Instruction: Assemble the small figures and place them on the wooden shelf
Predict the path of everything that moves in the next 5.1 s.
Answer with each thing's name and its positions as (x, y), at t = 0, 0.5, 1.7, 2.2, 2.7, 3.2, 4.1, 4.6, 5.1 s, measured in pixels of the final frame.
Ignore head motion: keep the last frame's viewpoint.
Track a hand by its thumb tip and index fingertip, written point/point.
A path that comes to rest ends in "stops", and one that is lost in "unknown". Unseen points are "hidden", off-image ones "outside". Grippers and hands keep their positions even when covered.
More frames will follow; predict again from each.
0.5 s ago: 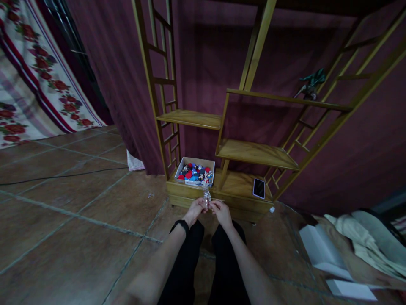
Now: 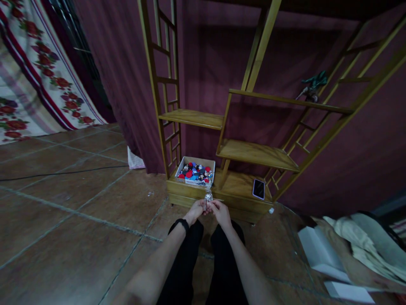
small silver-white figurine: (208, 197) (206, 195) (207, 195) (206, 194) (207, 193) (211, 195) (217, 192) (214, 193) (215, 195)
left hand: (210, 207)/(211, 208) (209, 203)/(209, 205) (209, 201)/(208, 204) (208, 201)/(205, 202) (208, 201)/(206, 202) (210, 205)/(209, 204) (214, 205)/(213, 205) (213, 205)/(212, 201) (214, 209)/(212, 207)
right hand: (211, 205)/(208, 205) (211, 205)/(209, 201) (212, 204)/(210, 202) (217, 201)/(215, 199) (217, 202)/(215, 199) (216, 202)/(214, 202) (222, 199)/(219, 197) (219, 200)/(216, 198) (218, 202)/(215, 201)

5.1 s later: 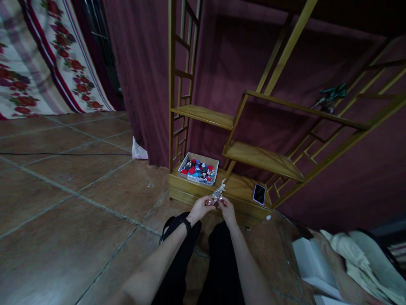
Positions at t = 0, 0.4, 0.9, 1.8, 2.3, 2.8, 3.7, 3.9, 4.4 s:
left hand: (216, 208)/(213, 206) (216, 205)/(215, 206) (219, 211)/(215, 212) (217, 205)/(215, 210) (212, 195)/(214, 203) (211, 196)/(213, 201) (209, 196)/(210, 193) (209, 197)/(210, 193) (212, 202)/(211, 194)

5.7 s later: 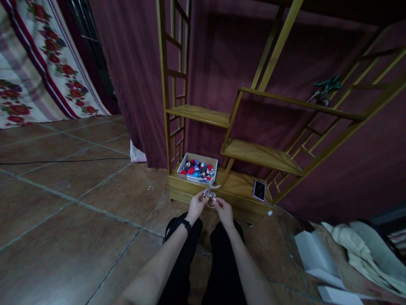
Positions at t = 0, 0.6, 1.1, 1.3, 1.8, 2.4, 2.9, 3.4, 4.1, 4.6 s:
left hand: (210, 200)/(208, 192) (210, 201)/(209, 201) (211, 200)/(210, 201) (213, 201)/(211, 203) (216, 206)/(217, 208) (215, 203)/(216, 204) (211, 200)/(209, 202) (210, 204)/(209, 204) (209, 197)/(210, 195) (208, 197)/(211, 196)

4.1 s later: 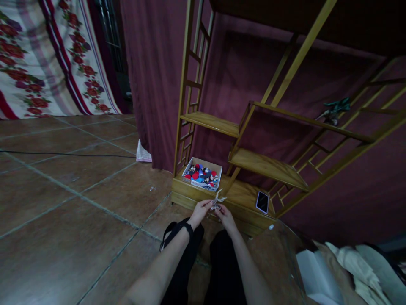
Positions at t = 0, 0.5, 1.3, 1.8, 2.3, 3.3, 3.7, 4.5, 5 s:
small silver-white figurine: (214, 203) (216, 204) (215, 205) (221, 202) (222, 201) (217, 199) (221, 201) (223, 204) (223, 205)
left hand: (214, 204)/(215, 202) (214, 204)/(216, 202) (216, 205)/(217, 202) (218, 210)/(215, 200) (215, 212)/(215, 207) (213, 208)/(214, 207) (215, 213)/(215, 210) (212, 213)/(217, 207) (212, 212)/(215, 208)
right hand: (216, 211)/(215, 205) (218, 208)/(216, 205) (218, 208)/(215, 207) (225, 206)/(222, 202) (225, 206)/(223, 200) (220, 212)/(218, 209) stops

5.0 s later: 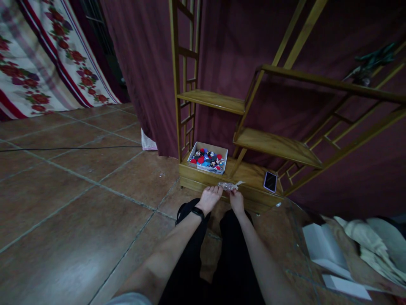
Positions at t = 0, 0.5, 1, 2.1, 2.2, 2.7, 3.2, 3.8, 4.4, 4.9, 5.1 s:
small silver-white figurine: (229, 186) (223, 180) (222, 184) (222, 181) (222, 181) (223, 180) (224, 181) stops
left hand: (218, 193)/(222, 190) (217, 185)/(218, 183) (224, 188)/(223, 191) (223, 187)/(222, 188) (223, 187)/(221, 188) (221, 189)/(221, 190) (221, 190)/(221, 190) (222, 190)/(221, 191) (222, 191)/(222, 190) (221, 191)/(221, 189) (218, 187)/(218, 186)

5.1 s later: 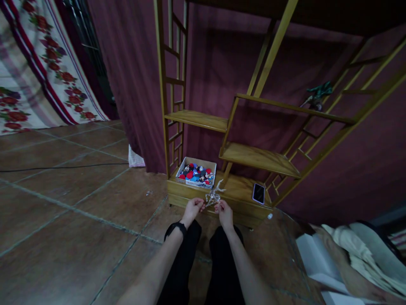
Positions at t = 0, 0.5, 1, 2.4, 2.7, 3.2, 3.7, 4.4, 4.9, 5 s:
left hand: (206, 203)/(206, 203) (209, 207)/(209, 205) (209, 206)/(209, 205) (209, 206)/(209, 203) (209, 207)/(209, 205) (207, 213)/(209, 209) (206, 212)/(208, 208) (205, 210)/(207, 206) (204, 204)/(206, 205) (204, 204)/(206, 205)
right hand: (218, 205)/(216, 202) (218, 206)/(215, 203) (216, 206)/(214, 204) (216, 206)/(213, 207) (217, 207)/(213, 206) (217, 209)/(215, 208) (216, 210)/(214, 207) (212, 214)/(210, 214) (212, 211)/(208, 214) (213, 210)/(209, 213)

